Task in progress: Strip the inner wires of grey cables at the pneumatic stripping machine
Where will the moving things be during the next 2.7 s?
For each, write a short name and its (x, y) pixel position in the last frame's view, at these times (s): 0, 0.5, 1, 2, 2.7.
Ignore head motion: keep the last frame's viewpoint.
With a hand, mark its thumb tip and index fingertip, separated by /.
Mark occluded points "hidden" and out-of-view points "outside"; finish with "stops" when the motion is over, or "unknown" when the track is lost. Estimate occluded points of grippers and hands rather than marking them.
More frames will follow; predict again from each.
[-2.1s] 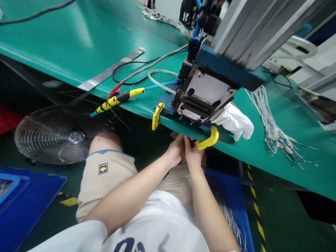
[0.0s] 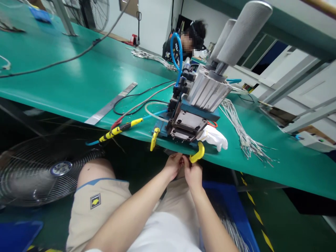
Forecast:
left hand: (182, 150)/(183, 157) (164, 151)/(171, 157) (135, 143)/(145, 145) (148, 172)/(150, 162) (113, 98)/(112, 100)
right hand: (184, 157)/(184, 160) (195, 159)/(192, 157) (194, 152)/(185, 149) (179, 168)/(174, 167) (235, 132)/(229, 136)

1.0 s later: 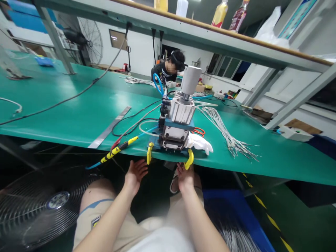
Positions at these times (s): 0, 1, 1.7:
left hand: (134, 161)/(144, 161) (149, 188)/(150, 178) (113, 124)/(111, 126)
right hand: (190, 161)/(182, 160) (177, 178)/(173, 178) (218, 137)/(215, 141)

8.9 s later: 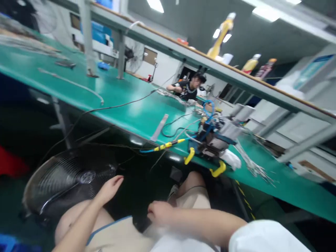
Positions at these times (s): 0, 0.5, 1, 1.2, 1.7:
left hand: (124, 180)/(125, 179) (162, 177)/(162, 178) (171, 187)/(169, 188) (171, 178)/(170, 181) (226, 109)/(225, 106)
right hand: (147, 217)/(147, 217) (205, 195)/(199, 201) (215, 192)/(207, 192) (239, 183)/(232, 181) (253, 124)/(239, 119)

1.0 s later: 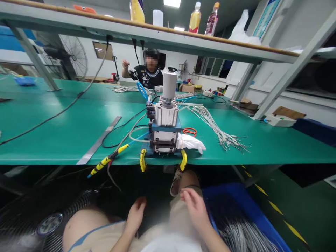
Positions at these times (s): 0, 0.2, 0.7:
left hand: (146, 197)/(147, 196) (135, 194)/(138, 195) (130, 93)/(144, 86)
right hand: (185, 190)/(181, 190) (204, 173)/(199, 171) (189, 99)/(179, 97)

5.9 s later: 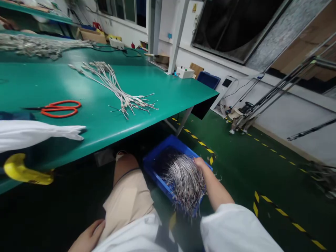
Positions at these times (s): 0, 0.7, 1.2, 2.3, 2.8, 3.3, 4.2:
left hand: (104, 223)/(106, 223) (96, 218)/(104, 186) unknown

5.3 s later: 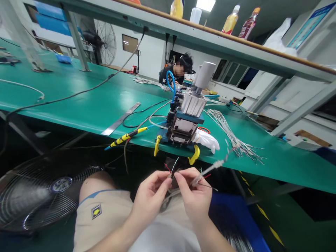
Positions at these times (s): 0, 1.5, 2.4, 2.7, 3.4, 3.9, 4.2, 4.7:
small bunch of grey cables: (189, 184) (182, 180) (182, 185) (181, 182) (181, 184) (183, 181) (184, 184) (181, 182)
left hand: (172, 178)/(172, 177) (173, 182)/(170, 189) (170, 176)/(168, 183) (167, 176)/(167, 185) (171, 178)/(167, 184) (171, 180)/(166, 184) stops
right hand: (177, 173)/(178, 174) (175, 167)/(174, 169) (176, 171)/(174, 172) (176, 171)/(174, 173) (171, 174)/(171, 178) (178, 172)/(182, 173) (180, 170)/(179, 171) (171, 172)/(173, 177)

